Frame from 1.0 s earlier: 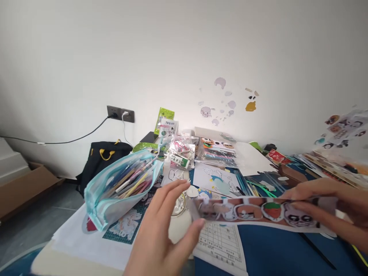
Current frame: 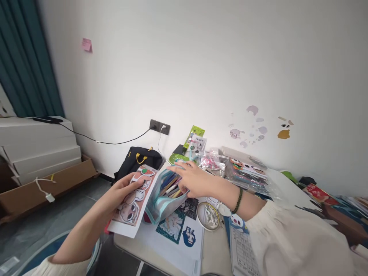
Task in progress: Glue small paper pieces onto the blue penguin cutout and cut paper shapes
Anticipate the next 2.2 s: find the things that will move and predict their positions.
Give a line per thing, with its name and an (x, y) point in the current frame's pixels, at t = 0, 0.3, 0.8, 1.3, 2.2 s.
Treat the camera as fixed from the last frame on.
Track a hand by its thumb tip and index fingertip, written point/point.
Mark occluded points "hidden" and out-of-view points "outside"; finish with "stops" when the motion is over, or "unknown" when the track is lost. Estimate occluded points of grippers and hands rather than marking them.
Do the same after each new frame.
cartoon sticker sheet: (133, 202) (140, 198) (124, 194) (123, 191) (166, 201)
light blue mesh pencil case: (167, 195) (168, 196) (167, 197) (162, 206) (227, 189)
left hand: (150, 180)/(146, 180) (151, 179)/(151, 178) (135, 178)/(139, 173) (137, 175)/(141, 173) (173, 183)/(173, 180)
right hand: (188, 193)/(185, 195) (182, 188)/(179, 189) (170, 185)/(167, 181) (180, 183)/(179, 187) (232, 169)/(239, 182)

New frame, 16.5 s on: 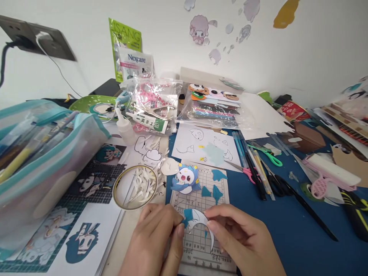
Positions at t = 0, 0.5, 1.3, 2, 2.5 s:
teal paper tail piece: (190, 217) (193, 219) (191, 219) (195, 219) (214, 218)
white curved paper template: (202, 222) (209, 222) (203, 224) (202, 229) (223, 227)
left hand: (177, 223)/(182, 239) (178, 223)/(180, 241) (181, 224)/(185, 240) (181, 226)/(190, 236) (186, 228)/(191, 225)
right hand: (209, 213)/(200, 220) (213, 215)/(206, 222) (209, 218)/(204, 228) (212, 225)/(201, 227) (228, 226)/(222, 229)

